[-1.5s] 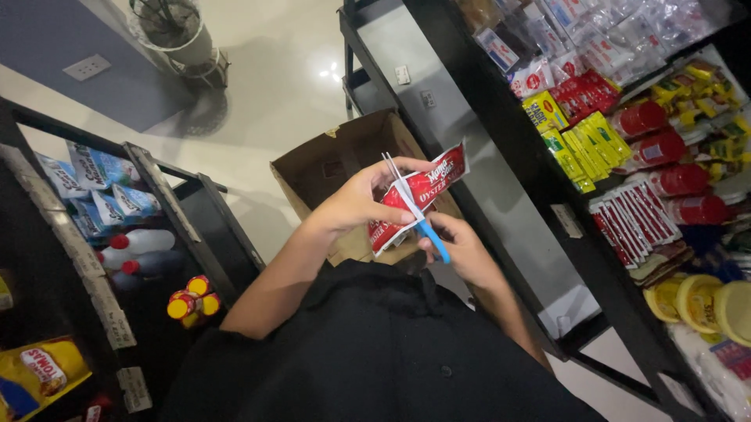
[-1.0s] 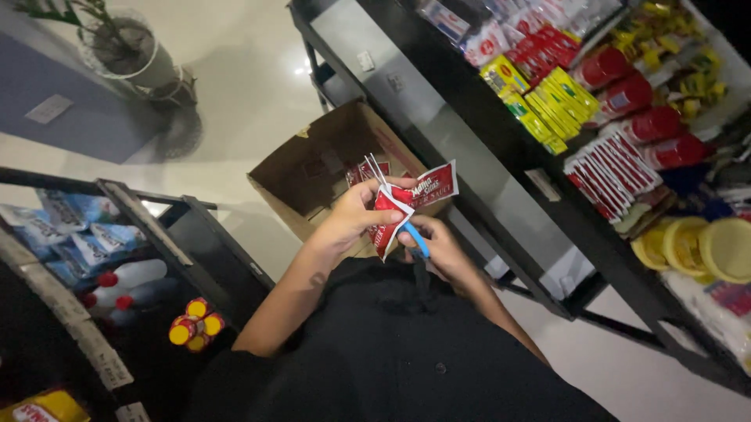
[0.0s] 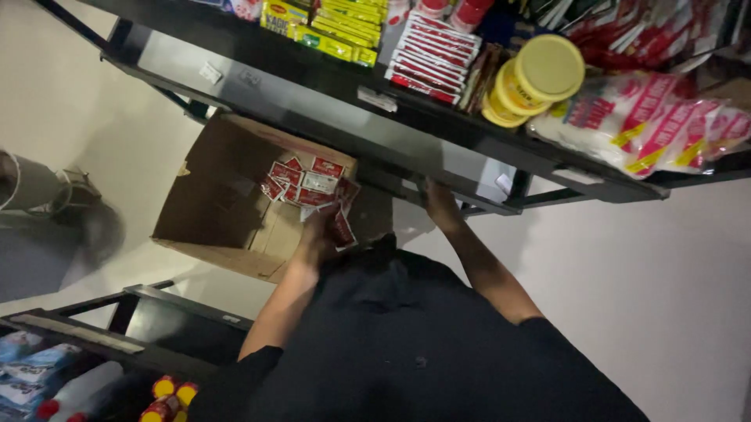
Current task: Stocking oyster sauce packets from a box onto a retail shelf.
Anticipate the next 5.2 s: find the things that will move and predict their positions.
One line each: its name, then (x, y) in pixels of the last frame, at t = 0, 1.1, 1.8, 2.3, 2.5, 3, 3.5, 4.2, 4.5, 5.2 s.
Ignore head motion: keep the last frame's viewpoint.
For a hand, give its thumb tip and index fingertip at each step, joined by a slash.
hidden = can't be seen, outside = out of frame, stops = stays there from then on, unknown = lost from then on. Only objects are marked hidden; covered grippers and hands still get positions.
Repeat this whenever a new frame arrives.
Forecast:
red oyster sauce packet: (344, 195) (403, 158) (428, 88) (422, 85) (423, 81) hidden hidden hidden hidden hidden
red oyster sauce packet: (339, 227) (347, 195) (301, 78) (336, 73) (341, 76) (427, 69) (454, 49) (432, 84) stops
left hand: (336, 204)/(338, 205) (370, 174)/(371, 149) (398, 80)/(403, 77) (403, 83)/(401, 81) (406, 78)/(404, 78) (437, 26)/(443, 30) (437, 67)/(436, 47) (417, 81)/(421, 78) (416, 84)/(436, 48) (417, 90)/(425, 64)
right hand: (425, 198)/(428, 168) (416, 158)/(409, 148) (446, 100)/(457, 86) (433, 102)/(435, 92) (426, 101)/(429, 92) (427, 91)/(433, 80) (457, 74)/(468, 64) (441, 102)/(445, 73) (447, 94)/(446, 63) (444, 93)/(447, 62)

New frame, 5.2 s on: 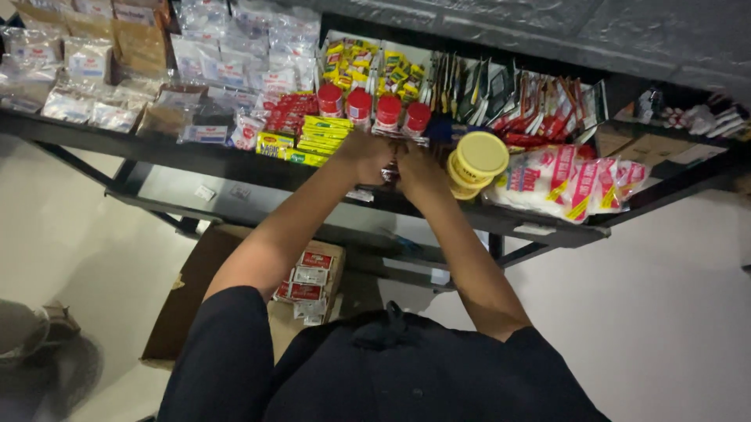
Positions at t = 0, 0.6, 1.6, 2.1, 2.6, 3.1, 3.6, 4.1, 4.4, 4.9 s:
open cardboard box: (241, 299) (241, 299) (241, 299) (243, 293) (245, 293) (256, 301) (247, 295) stops
red oyster sauce packet: hidden hidden hidden hidden hidden hidden (262, 316) (294, 245) (354, 181) (371, 174)
left hand: (379, 179)/(382, 160) (369, 174)/(377, 141) (372, 171)/(376, 135) (317, 328)/(315, 319) (290, 364)/(283, 357) (272, 355)/(268, 353) (258, 320)/(260, 319) (274, 249)/(276, 230) (333, 180)/(332, 169) (357, 173)/(363, 168)
right hand: (402, 178)/(399, 155) (370, 193)/(380, 177) (377, 191)/(381, 188) (331, 268)/(324, 258) (310, 298)/(310, 295) (318, 303)/(319, 290) (269, 313)/(268, 309) (313, 258)/(316, 247) (370, 190)/(375, 181) (382, 178)/(383, 158)

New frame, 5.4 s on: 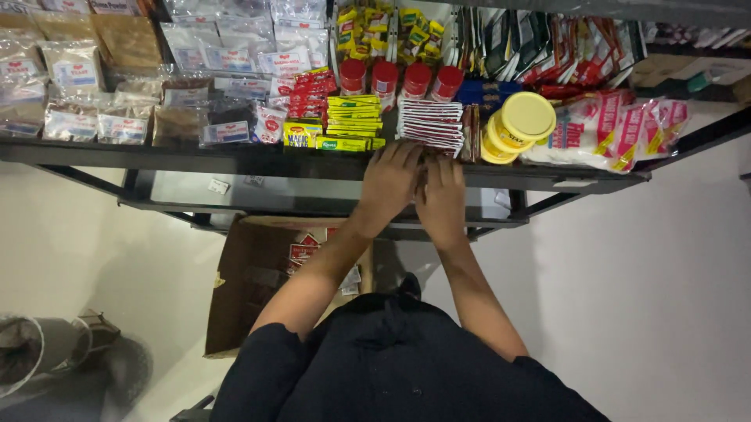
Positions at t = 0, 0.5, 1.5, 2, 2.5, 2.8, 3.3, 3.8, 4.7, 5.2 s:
open cardboard box: (287, 287) (287, 287) (304, 278) (287, 288) (278, 283) (278, 283) (294, 275) (286, 283) stops
red oyster sauce packet: hidden hidden hidden hidden hidden hidden hidden hidden (280, 272) (343, 241)
red oyster sauce packet: hidden hidden hidden hidden hidden hidden hidden hidden (265, 304) (286, 259)
left hand: (417, 169)/(418, 147) (355, 259)/(356, 239) (283, 366)/(277, 364) (304, 356)/(300, 354) (288, 332)/(252, 305) (287, 325)/(247, 301) (300, 335)/(282, 318) (296, 309)/(295, 310) (259, 303)/(252, 291) (299, 258)/(298, 244)
right hand: (421, 181)/(426, 157) (384, 256)/(381, 228) (343, 309)/(344, 305) (327, 275)/(318, 259) (323, 295)/(304, 272) (312, 301)/(293, 267) (349, 299)/(336, 280) (298, 289)/(288, 283) (292, 270)/(295, 258) (354, 240)/(354, 232)

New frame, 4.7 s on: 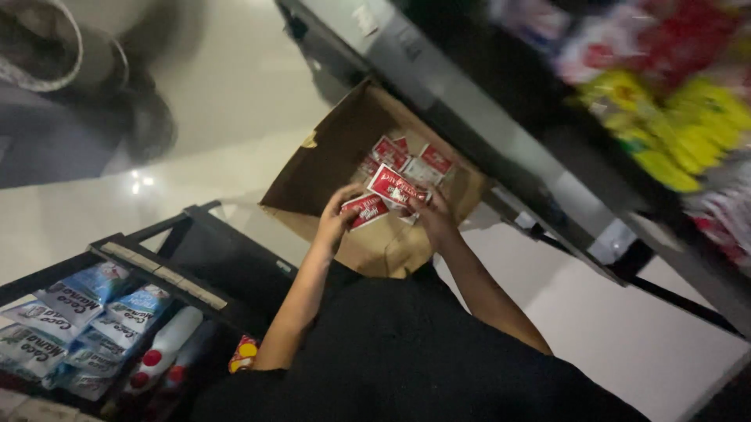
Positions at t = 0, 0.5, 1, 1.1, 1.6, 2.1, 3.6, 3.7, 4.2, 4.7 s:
red oyster sauce packet: (398, 189) (509, 229) (651, 281) (701, 291) (725, 239) (741, 253) hidden hidden hidden hidden
red oyster sauce packet: (364, 210) (460, 225) (604, 300) (619, 293) (600, 235) (660, 282) outside outside (746, 255) (717, 250)
left hand: (359, 205)/(356, 185) (474, 234)/(483, 216) (636, 291)/(636, 283) (637, 285)/(645, 276) (608, 244)/(646, 202) (631, 286)/(713, 244) (735, 259)/outside (719, 255)/(745, 256) (706, 247)/(721, 241) (707, 232)/outside
right hand: (414, 198)/(419, 183) (526, 240)/(525, 226) (646, 292)/(651, 287) (700, 309)/(710, 302) (745, 260)/outside (715, 259)/(721, 247) outside outside (736, 273)/outside (710, 275)/(731, 260)

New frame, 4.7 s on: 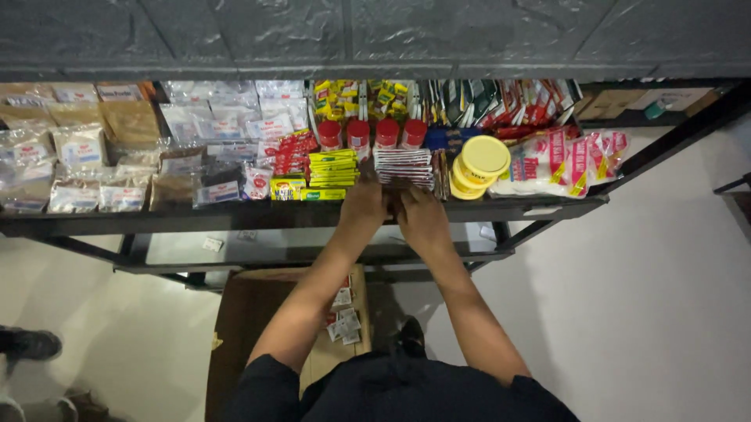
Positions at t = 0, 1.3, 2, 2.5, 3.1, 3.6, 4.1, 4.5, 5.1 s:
open cardboard box: (289, 331) (292, 334) (287, 333) (285, 334) (283, 336) (284, 334) (304, 342) (302, 337) (298, 339)
left hand: (386, 193)/(380, 167) (298, 420)/(290, 408) (309, 401)/(303, 401) (305, 400)/(300, 401) (306, 401)/(297, 395) (298, 405)/(286, 395) (324, 410)/(317, 404) (314, 406)/(311, 402) (360, 403)/(354, 398)
right hand: (400, 209)/(401, 196) (366, 352)/(362, 346) (371, 308)/(367, 302) unknown

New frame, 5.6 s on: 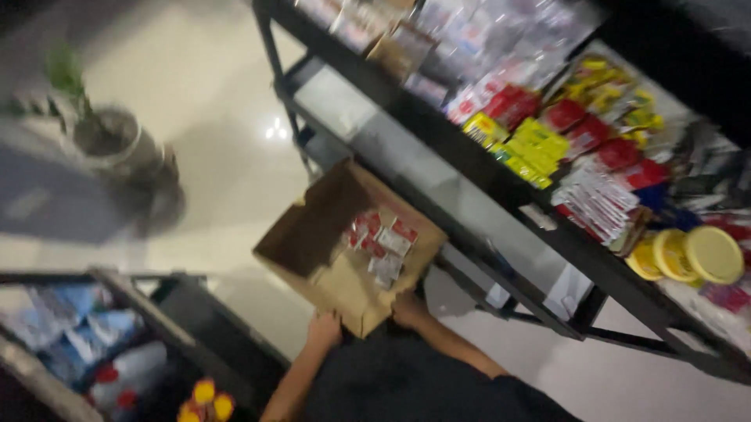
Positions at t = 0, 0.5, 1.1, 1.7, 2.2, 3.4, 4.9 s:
bunch of red oyster sauce packets: (379, 234) (379, 234) (361, 235) (367, 240) (368, 247) (536, 221) (537, 183)
red oyster sauce packet: hidden hidden hidden hidden hidden (560, 245) (617, 171)
left hand: (340, 322)/(337, 313) (361, 324)/(357, 321) (365, 308)/(365, 310) (368, 301)/(367, 303) (358, 258)/(353, 248) (548, 243)/(544, 207) (544, 199)/(534, 170)
right hand: (393, 312)/(395, 308) (412, 287)/(409, 280) (374, 246)/(365, 219) (361, 244)/(354, 222) (375, 242)/(375, 221) (582, 258)/(606, 241) (632, 187)/(646, 165)

